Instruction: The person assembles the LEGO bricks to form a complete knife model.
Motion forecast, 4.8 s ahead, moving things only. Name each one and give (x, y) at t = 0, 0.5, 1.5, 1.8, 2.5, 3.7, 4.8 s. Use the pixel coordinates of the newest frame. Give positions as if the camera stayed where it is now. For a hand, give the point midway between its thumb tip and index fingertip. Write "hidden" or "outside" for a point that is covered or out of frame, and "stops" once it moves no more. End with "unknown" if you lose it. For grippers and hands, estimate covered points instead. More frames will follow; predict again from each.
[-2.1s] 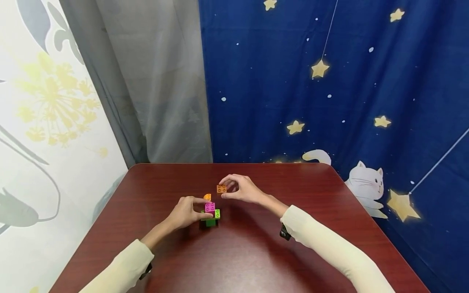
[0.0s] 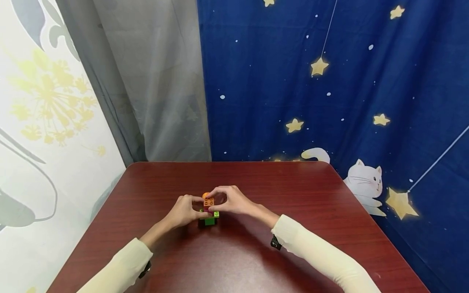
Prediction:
yellow-orange curved LEGO brick: (207, 195) (207, 195) (207, 195) (207, 195) (207, 195) (207, 195) (218, 193)
right hand: (203, 205) (203, 206) (204, 203) (204, 201) (206, 204) (207, 194) (215, 192)

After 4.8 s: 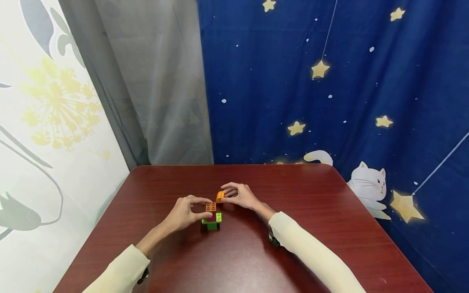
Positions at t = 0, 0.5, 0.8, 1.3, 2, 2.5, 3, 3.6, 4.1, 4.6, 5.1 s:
yellow-orange curved LEGO brick: (220, 196) (228, 194) (232, 199) (235, 202) (237, 206) (236, 205) (236, 203) (231, 194) (221, 194) (214, 198) (213, 197)
right hand: (217, 195) (225, 194) (229, 200) (232, 202) (235, 205) (233, 204) (231, 204) (226, 195) (216, 195) (209, 200) (209, 200)

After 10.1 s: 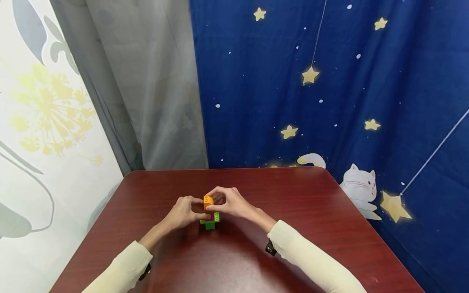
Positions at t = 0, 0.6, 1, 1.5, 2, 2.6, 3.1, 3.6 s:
green and pink LEGO assembly: (210, 219) (210, 219) (210, 219) (210, 220) (210, 219) (215, 220) (229, 214) (233, 211)
dark orange rectangular LEGO brick: (208, 208) (209, 208) (208, 209) (209, 208) (209, 209) (214, 206) (229, 198) (232, 195)
yellow-orange curved LEGO brick: (209, 201) (209, 202) (208, 202) (209, 202) (209, 202) (213, 197) (227, 190) (231, 189)
left hand: (205, 211) (205, 212) (205, 211) (205, 211) (202, 215) (207, 214) (221, 207) (225, 205)
right hand: (202, 204) (202, 206) (202, 205) (202, 205) (206, 210) (215, 208) (228, 201) (232, 201)

